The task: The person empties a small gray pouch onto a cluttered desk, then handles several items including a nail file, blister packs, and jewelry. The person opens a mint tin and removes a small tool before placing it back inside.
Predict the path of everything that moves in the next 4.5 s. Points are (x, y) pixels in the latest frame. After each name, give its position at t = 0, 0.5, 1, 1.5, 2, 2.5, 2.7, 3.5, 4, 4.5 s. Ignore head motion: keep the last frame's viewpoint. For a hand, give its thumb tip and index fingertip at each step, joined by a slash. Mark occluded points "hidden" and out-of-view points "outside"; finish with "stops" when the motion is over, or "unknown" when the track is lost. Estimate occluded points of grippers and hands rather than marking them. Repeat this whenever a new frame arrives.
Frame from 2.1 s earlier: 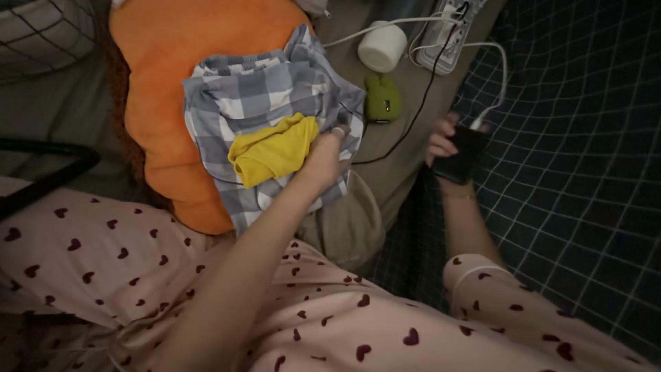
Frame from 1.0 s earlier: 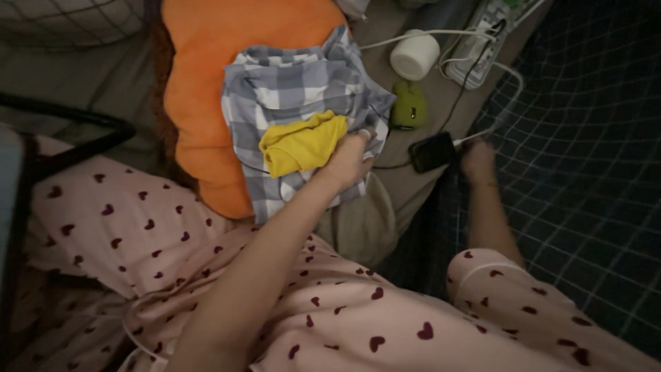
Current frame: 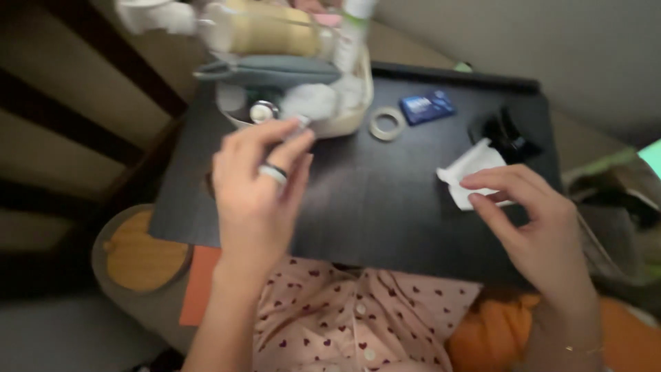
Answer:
fluffy gray sleep mask: (313, 101) (271, 103) (271, 94) (346, 204) (368, 178) (366, 181) (358, 193) (382, 178) (385, 187) (382, 173)
white wipe: (471, 174) (471, 174) (471, 174) (474, 163) (368, 217) (363, 227) (431, 186) (389, 177) (507, 165) (548, 98)
left hand: (310, 170)/(318, 138) (263, 143)/(258, 131) (188, 129)/(172, 121) (268, 250)/(288, 237) (327, 240)/(315, 204) (324, 237)/(310, 212) (321, 239)/(306, 217) (324, 242)/(325, 199) (321, 234)/(324, 212) (323, 202)/(323, 194)
right hand: (478, 196)/(476, 179) (334, 140)/(326, 110) (356, 89)/(350, 66) (437, 217)/(430, 191) (385, 218)/(385, 205) (388, 243)/(376, 229) (442, 217)/(404, 189) (410, 204)/(374, 184) (517, 189)/(496, 160) (520, 118)/(526, 94)

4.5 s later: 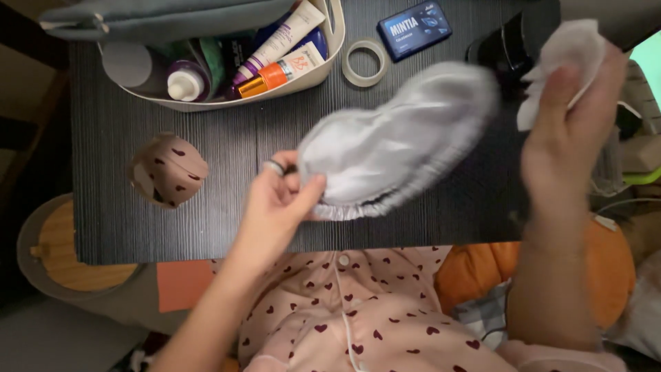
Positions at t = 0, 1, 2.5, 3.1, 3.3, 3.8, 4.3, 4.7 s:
fluffy gray sleep mask: (393, 143) (367, 169) (390, 150) (366, 158) (385, 143) (379, 152) (369, 155) (377, 171)
white wipe: (563, 64) (415, 96) (330, 195) (441, 182) (409, 198) (428, 164) (448, 179) (466, 168)
left hand: (320, 175)/(319, 164) (317, 179)/(315, 184) (328, 217)/(321, 198) (301, 205)/(301, 192) (388, 230)/(377, 191) (359, 209)/(358, 188) (321, 186)/(334, 177) (279, 169)/(283, 173)
right hand: (564, 86)/(565, 58) (433, 142)/(415, 98) (334, 223)/(327, 176) (438, 187)/(440, 176) (394, 204)/(395, 196) (444, 173)/(432, 164) (444, 181)/(439, 170) (456, 177)/(456, 161)

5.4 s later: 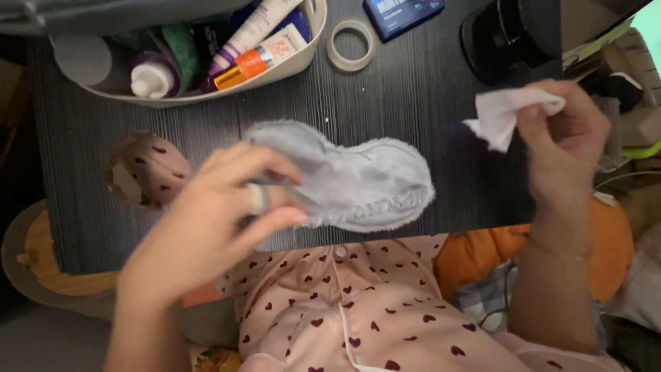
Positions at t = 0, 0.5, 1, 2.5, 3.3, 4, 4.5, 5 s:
fluffy gray sleep mask: (341, 181) (321, 174) (331, 167) outside outside outside outside outside
white wipe: (504, 114) (514, 133) stops
left hand: (303, 221)/(297, 206) (347, 232)/(364, 198) (325, 199)/(327, 170) (540, 161)/(549, 147) (458, 225)/(509, 197) (616, 298)/outside (526, 315)/(544, 295) (153, 117)/outside
right hand: (518, 111)/(518, 106) (386, 187)/(374, 156) (429, 225)/(433, 89) (540, 255)/(591, 154) outside (615, 329)/(612, 319) (650, 218)/outside (410, 128)/(408, 85)

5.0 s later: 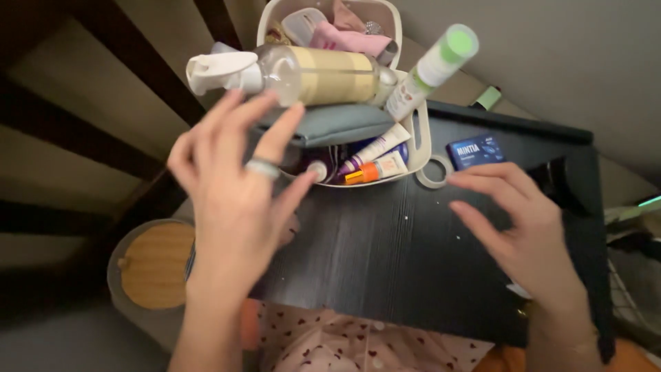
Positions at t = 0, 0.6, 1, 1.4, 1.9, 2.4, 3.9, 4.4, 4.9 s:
white wipe: (518, 291) (551, 260) (507, 301) (470, 296) (432, 238) (467, 245) (574, 236) (575, 245) (575, 245)
gray leather pouch: (330, 124) (357, 127) (436, 225) (444, 283) (380, 254) (378, 245) (217, 293) (266, 284) (277, 269)
left hand: (309, 173)/(295, 113) (367, 145)/(396, 147) (482, 319)/(496, 295) (488, 313)/(447, 201) (401, 268)/(365, 193) (355, 300)/(350, 197) outside/(229, 334) (320, 325)/(309, 299) (353, 359)/(349, 274)
right hand: (455, 208)/(456, 178) (553, 253)/(560, 239) (463, 299)/(492, 232) (478, 312)/(467, 235) (385, 366)/(382, 249) (455, 263)/(469, 213) (470, 263)/(484, 229) (397, 242)/(408, 205) (425, 238)/(418, 208)

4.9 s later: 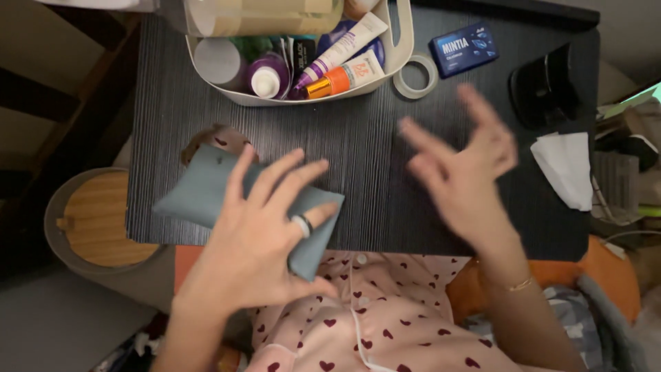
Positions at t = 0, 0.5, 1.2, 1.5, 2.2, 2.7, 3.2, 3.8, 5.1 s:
gray leather pouch: (248, 207) (236, 200) (219, 195) stops
left hand: (336, 293)/(329, 206) (327, 284)/(329, 161) (340, 158)/(333, 117) (338, 170)/(352, 132) (380, 220)/(402, 182) (407, 211)/(415, 164) (371, 194)/(377, 150) (291, 245)/(263, 225) outside
right hand: (412, 165)/(406, 131) (394, 182)/(386, 151) (433, 250)/(447, 211) (388, 212)/(405, 166) (478, 197)/(471, 177) (448, 254)/(459, 218) (392, 218)/(394, 183) (338, 229)/(343, 218) outside

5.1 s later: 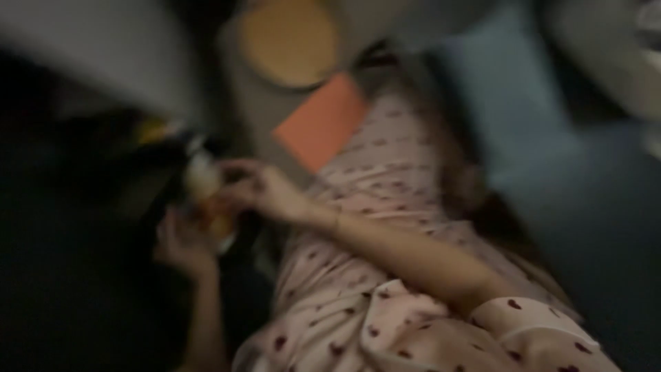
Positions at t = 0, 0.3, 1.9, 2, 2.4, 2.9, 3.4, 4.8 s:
gray leather pouch: (506, 98) (506, 98) (506, 98) (506, 98) (621, 189) outside outside outside
left hand: (191, 217)/(174, 211) (383, 162)/(414, 132) outside outside outside outside outside outside
right hand: (230, 193)/(224, 169) (503, 188)/(508, 152) unknown

